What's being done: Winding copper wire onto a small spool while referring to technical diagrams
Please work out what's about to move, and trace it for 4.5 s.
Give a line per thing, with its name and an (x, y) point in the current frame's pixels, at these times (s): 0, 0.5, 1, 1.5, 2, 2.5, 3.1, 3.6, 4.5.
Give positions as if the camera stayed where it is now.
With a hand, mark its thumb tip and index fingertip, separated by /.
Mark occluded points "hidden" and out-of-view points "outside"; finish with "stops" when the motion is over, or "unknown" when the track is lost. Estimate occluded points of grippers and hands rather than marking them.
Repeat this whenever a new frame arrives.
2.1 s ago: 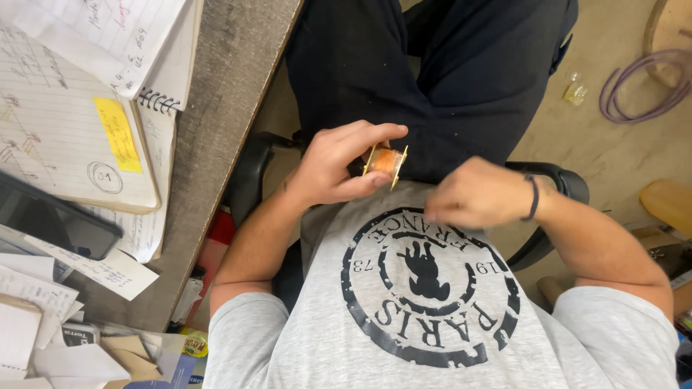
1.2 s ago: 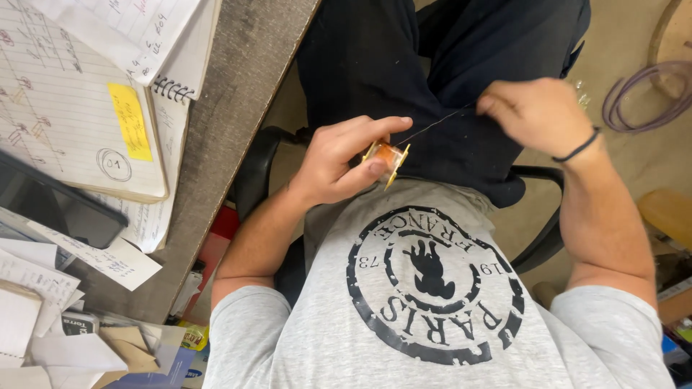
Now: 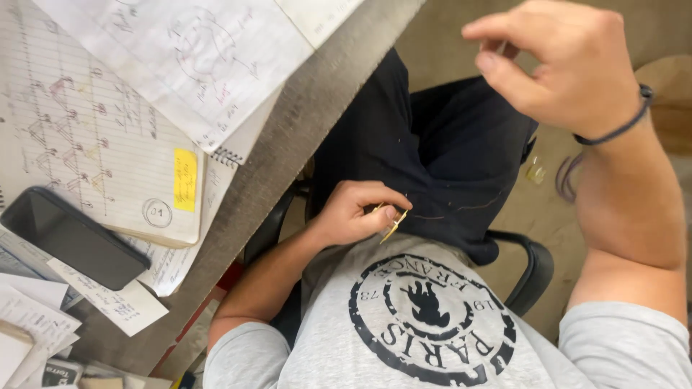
small yellow spool of copper wire: (391, 221) (362, 197) (343, 201) (346, 201) (347, 200) (350, 199) (355, 201) (391, 220) (384, 213)
thin copper wire strand: (460, 210) (440, 184) (418, 187) (416, 188) (415, 189) (417, 186) (423, 192) (429, 203) (437, 218)
left hand: (394, 209)/(408, 207) (368, 193)/(380, 180) (344, 195)/(353, 179) (349, 198)/(357, 184) (351, 196)/(359, 185) (353, 196)/(361, 185) (359, 195)/(366, 185) (401, 222)/(407, 213) (393, 213)/(401, 201)
right hand: (485, 49)/(467, 37) outside outside outside outside outside outside outside outside

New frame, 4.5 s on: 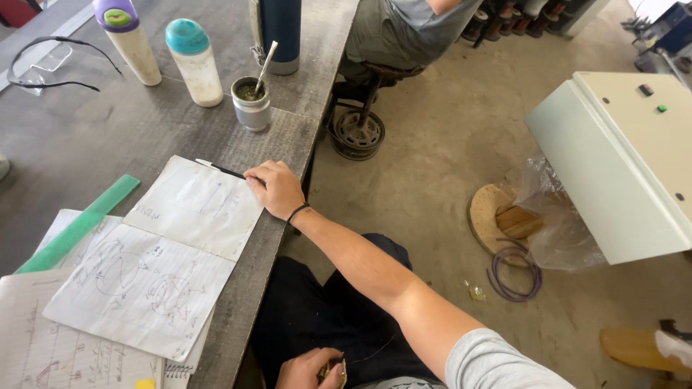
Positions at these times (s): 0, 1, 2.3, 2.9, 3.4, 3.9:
small yellow spool of copper wire: (333, 372) (314, 388) (356, 329) (386, 345) (350, 332) (372, 366)
black pen with white cap: (225, 170) (239, 172) (239, 172) hidden hidden hidden
thin copper wire strand: (375, 351) (358, 341) hidden hidden hidden hidden
left hand: (339, 367)/(342, 354) (318, 377)/(317, 365) (359, 333)/(354, 310) (396, 355)/(388, 322) (343, 330)/(349, 314) (385, 380)/(369, 330)
right hand: (250, 178)/(245, 176) (279, 196)/(276, 189) (356, 347)/(352, 322) (396, 333)/(390, 332) (405, 358)/(405, 362) (384, 347)/(387, 358)

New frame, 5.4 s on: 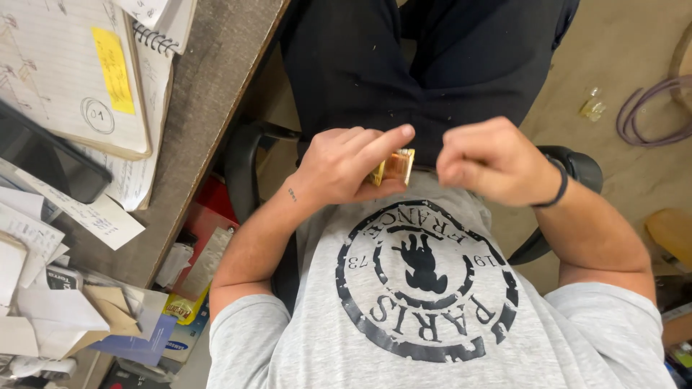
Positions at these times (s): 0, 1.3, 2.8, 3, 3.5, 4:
small yellow spool of copper wire: (394, 168) (411, 171) (405, 168) (386, 142) (411, 168) (394, 169)
left hand: (406, 185)/(408, 128) (416, 192)/(435, 128) (406, 194)/(431, 126) (378, 164)/(398, 89) (408, 195)/(438, 128) (393, 187)/(409, 128)
right hand: (444, 175)/(436, 184) (434, 156)/(425, 174) (446, 149)/(432, 163) (422, 234)/(430, 239) (431, 150)/(422, 165) (497, 132)/(491, 76)

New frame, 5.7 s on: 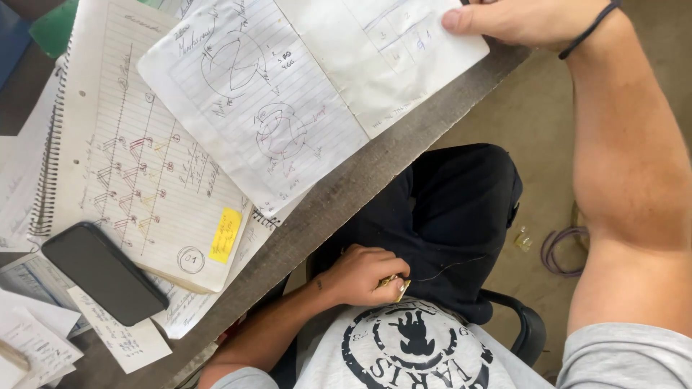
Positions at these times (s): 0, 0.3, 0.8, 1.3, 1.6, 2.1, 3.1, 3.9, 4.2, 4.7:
small yellow spool of copper wire: (396, 285) (395, 283) (397, 282) (398, 290) (399, 289) (398, 289) (393, 291) (435, 329) (437, 333) (414, 310)
black pen with white cap: hidden outside (524, 90) (499, 89) (492, 92) (492, 89) hidden hidden hidden hidden
open notebook with circular diagrams: (314, 67) (269, 209) stops
thin copper wire strand: (449, 266) (448, 263) hidden hidden hidden (442, 274) hidden (486, 318) (503, 281) (448, 278)
left hand: (396, 283)/(402, 278) (396, 281)/(401, 276) (401, 282)/(405, 276) (404, 290)/(407, 282) (403, 289)/(408, 281) (402, 288)/(404, 282) (401, 306)/(405, 261) (442, 343)/(456, 307) (441, 354)/(459, 307) (413, 336)/(428, 285)
right hand: (450, 25)/(491, 29) (469, 11)/(487, 21) (425, 105)/(454, 102) (411, 100)/(438, 103) (411, 101)/(434, 105) (414, 100)/(435, 103) (415, 281)/(406, 275) (477, 314)/(474, 275) (447, 300)/(442, 302) (478, 273)/(478, 277)

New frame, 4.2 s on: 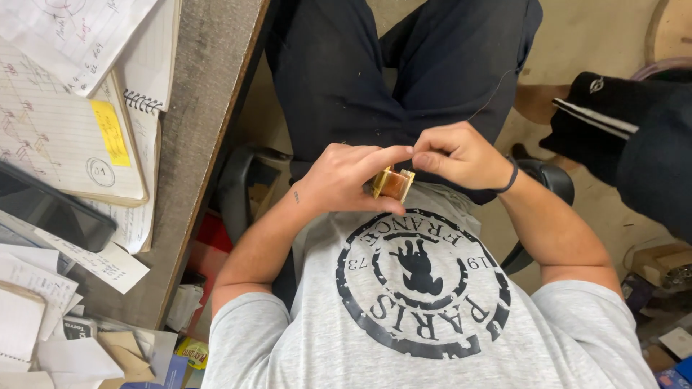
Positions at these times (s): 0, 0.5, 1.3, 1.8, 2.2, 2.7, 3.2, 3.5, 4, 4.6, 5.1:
small yellow spool of copper wire: (393, 186) (374, 175) (370, 186) (359, 176) (380, 201) (357, 191) (355, 176) (368, 191) (351, 179) (362, 177) (373, 196)
thin copper wire strand: (481, 108) (424, 135) hidden hidden hidden hidden hidden (400, 173) (394, 196) (387, 222) (401, 177)
left hand: (404, 210)/(411, 147) (382, 204)/(384, 141) (382, 210)/(381, 152) (364, 212)/(359, 135) (388, 221)/(394, 166) (360, 210)/(364, 154) (357, 201)/(362, 136) (375, 209)/(380, 155) (353, 198)/(360, 141) (369, 194)/(375, 131) (374, 211)/(393, 159)
right hand: (413, 154)/(413, 160) (457, 116)/(462, 121) (438, 143)/(433, 108) (421, 203)/(426, 205) (419, 184)/(407, 181) (432, 164)/(421, 126) (419, 214)/(412, 215) (417, 167)/(395, 128) (409, 182)/(415, 180) (410, 234)/(410, 245) (401, 179)/(396, 165)

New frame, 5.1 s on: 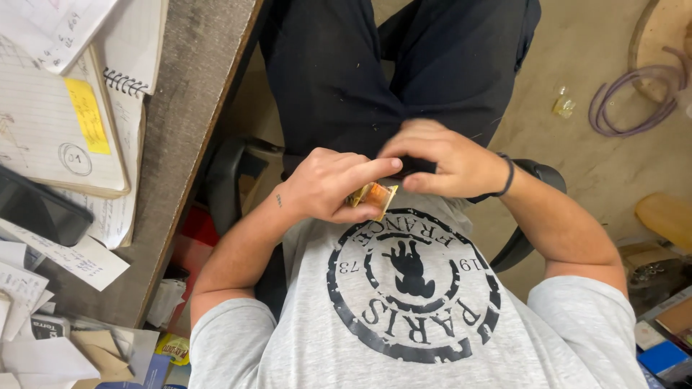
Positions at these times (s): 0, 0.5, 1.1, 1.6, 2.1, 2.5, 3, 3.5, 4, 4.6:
small yellow spool of copper wire: (374, 197) (363, 179) (355, 180) (371, 188) (363, 177) (373, 160) (380, 185) (364, 178) (367, 173) (372, 191)
thin copper wire strand: (400, 176) (411, 139) hidden hidden hidden (499, 132) (472, 106) (399, 131) hidden hidden
left hand: (375, 211)/(396, 158) (366, 191)/(377, 141) (350, 196)/(367, 136) (368, 208)/(389, 142) (360, 175)/(377, 141) (375, 165)/(381, 118) (380, 195)/(399, 141) (356, 187)/(374, 133) (365, 191)/(380, 126) (367, 203)/(385, 143)
right hand: (402, 179)/(396, 164) (437, 129)/(440, 122) (419, 167)/(422, 168) (407, 188)/(405, 193) (433, 127)/(424, 99) (399, 212)/(405, 211) (406, 159)/(394, 151) (434, 125)/(439, 125) (409, 223)/(403, 229) (405, 169)/(396, 181)

